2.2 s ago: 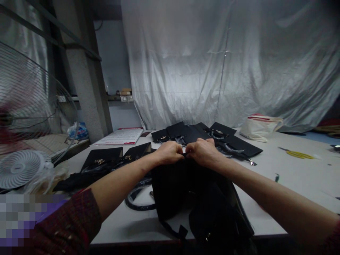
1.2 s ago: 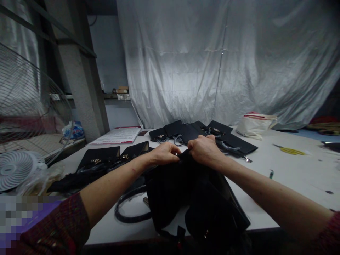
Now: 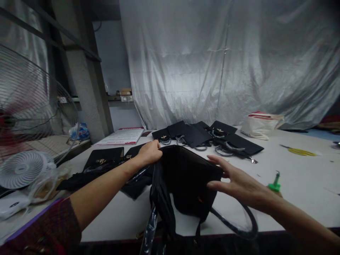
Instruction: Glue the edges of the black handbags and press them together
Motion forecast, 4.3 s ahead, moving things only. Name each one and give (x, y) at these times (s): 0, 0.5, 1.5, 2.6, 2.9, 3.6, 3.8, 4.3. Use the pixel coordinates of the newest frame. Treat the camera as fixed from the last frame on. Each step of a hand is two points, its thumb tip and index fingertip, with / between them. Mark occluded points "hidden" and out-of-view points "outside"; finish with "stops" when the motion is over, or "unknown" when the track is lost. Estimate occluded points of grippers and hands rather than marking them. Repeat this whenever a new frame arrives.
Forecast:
left hand: (157, 154)/(159, 148) (181, 159)/(182, 155) (174, 151)/(171, 153) (173, 155)/(169, 153) (169, 153)/(167, 152) (165, 152)/(165, 152) (166, 152)/(165, 152) (165, 159)/(163, 146)
right hand: (209, 181)/(206, 157) (209, 171)/(208, 166) (208, 159)/(208, 162) (180, 153)/(179, 153) (181, 153)/(180, 153) (177, 152)/(175, 149) (175, 151)/(172, 151) (174, 152)/(173, 153)

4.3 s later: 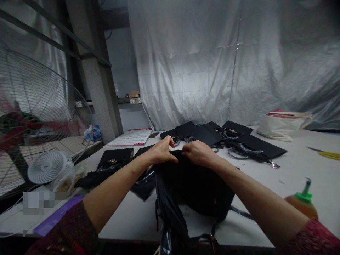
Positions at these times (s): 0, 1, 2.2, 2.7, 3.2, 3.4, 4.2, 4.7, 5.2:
black handbag: (192, 188) (205, 192) (219, 157) (218, 172) (196, 178) (192, 182) (197, 183) stops
left hand: (176, 160)/(174, 146) (179, 154)/(181, 154) (158, 146)/(158, 142) (185, 194)/(185, 175) (159, 176)/(171, 174) (165, 181)/(173, 179) (173, 174)/(178, 163) (174, 169)/(177, 162) (174, 169)/(178, 162)
right hand: (185, 153)/(184, 153) (194, 154)/(194, 158) (239, 129)/(232, 129) unknown

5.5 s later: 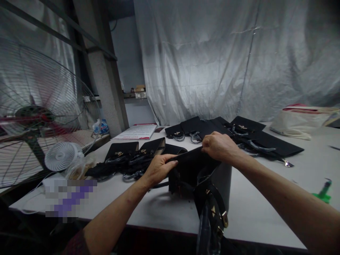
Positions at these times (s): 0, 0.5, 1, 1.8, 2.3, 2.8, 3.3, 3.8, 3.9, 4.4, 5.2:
left hand: (177, 163)/(181, 157) (178, 159)/(180, 162) (182, 155)/(180, 157) (196, 153)/(194, 154) (207, 150)/(206, 150) (198, 150)/(198, 151) (202, 152)/(210, 149) (206, 151)/(209, 149) (209, 149)/(208, 149) (182, 145)/(182, 145) (192, 146)/(194, 142)
right hand: (203, 149)/(205, 151) (204, 148)/(206, 151) (203, 148)/(208, 152) (216, 148)/(217, 150) (215, 147)/(216, 149) (213, 148)/(214, 146) (214, 150)/(214, 150) (217, 147)/(215, 149) (215, 147)/(214, 149) (223, 147)/(222, 147) (222, 160)/(220, 153)

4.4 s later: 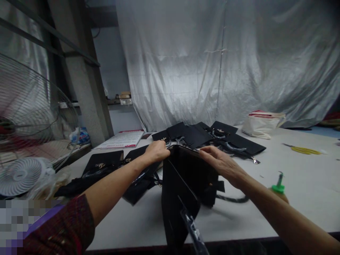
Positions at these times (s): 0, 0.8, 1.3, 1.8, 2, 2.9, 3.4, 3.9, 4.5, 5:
black handbag: (187, 186) (187, 185) (187, 185) (187, 187) (187, 188) (188, 190) (188, 190) (201, 190) stops
left hand: (164, 152)/(165, 152) (174, 153)/(176, 148) (173, 147)/(173, 148) (173, 147)/(174, 148) (172, 147)/(174, 148) (172, 149)/(174, 149) (174, 150)/(173, 148) (168, 157)/(175, 154) (175, 154)/(177, 153) (179, 153)/(181, 152)
right hand: (200, 152)/(200, 152) (200, 164)/(198, 157) (203, 164)/(202, 157) (204, 159)/(204, 157) (204, 157)/(205, 158) (188, 152)/(187, 152) (181, 151)/(178, 150) (195, 154)/(194, 155) (193, 154)/(192, 155) (185, 152)/(183, 154)

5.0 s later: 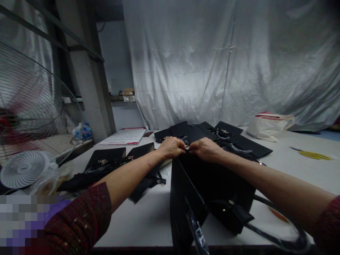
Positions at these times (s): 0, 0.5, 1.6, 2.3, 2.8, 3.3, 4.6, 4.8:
black handbag: (206, 193) (204, 195) (184, 176) (218, 156) (175, 159) (215, 117) (223, 128) (223, 128)
black handbag: (147, 183) (147, 183) (147, 183) (147, 183) (147, 183) (147, 183) (155, 167) (156, 167)
left hand: (185, 153)/(187, 152) (187, 150)/(187, 152) (172, 142)/(172, 158) (167, 166)/(167, 165) unknown
right hand: (191, 152)/(189, 154) (191, 151)/(188, 153) (230, 220)/(219, 194) (261, 160)/(272, 161) (219, 154)/(217, 165) (205, 131)/(207, 132) (201, 191)/(199, 193) (202, 191)/(200, 193)

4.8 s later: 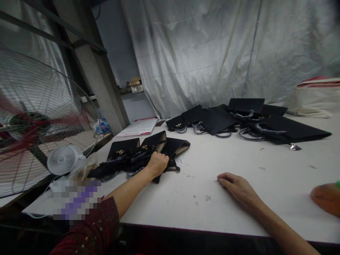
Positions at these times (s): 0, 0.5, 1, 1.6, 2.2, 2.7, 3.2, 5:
black handbag: (168, 156) (165, 147) (185, 148) (197, 171) (209, 169) (225, 167) (246, 171) (189, 163)
left hand: (165, 161)/(165, 162) (158, 140)/(156, 144) (166, 137)/(161, 142) (179, 157)/(177, 161) (196, 158)/(191, 157) (210, 164)/(199, 155) (222, 181)/(223, 178) (158, 153)/(153, 139)
right hand: (220, 179)/(217, 181) (219, 178)/(217, 181) (219, 179)/(216, 180) (226, 174)/(223, 174) (221, 212)/(220, 184) (237, 204)/(222, 196) (233, 176)/(227, 172) (208, 229)/(205, 205)

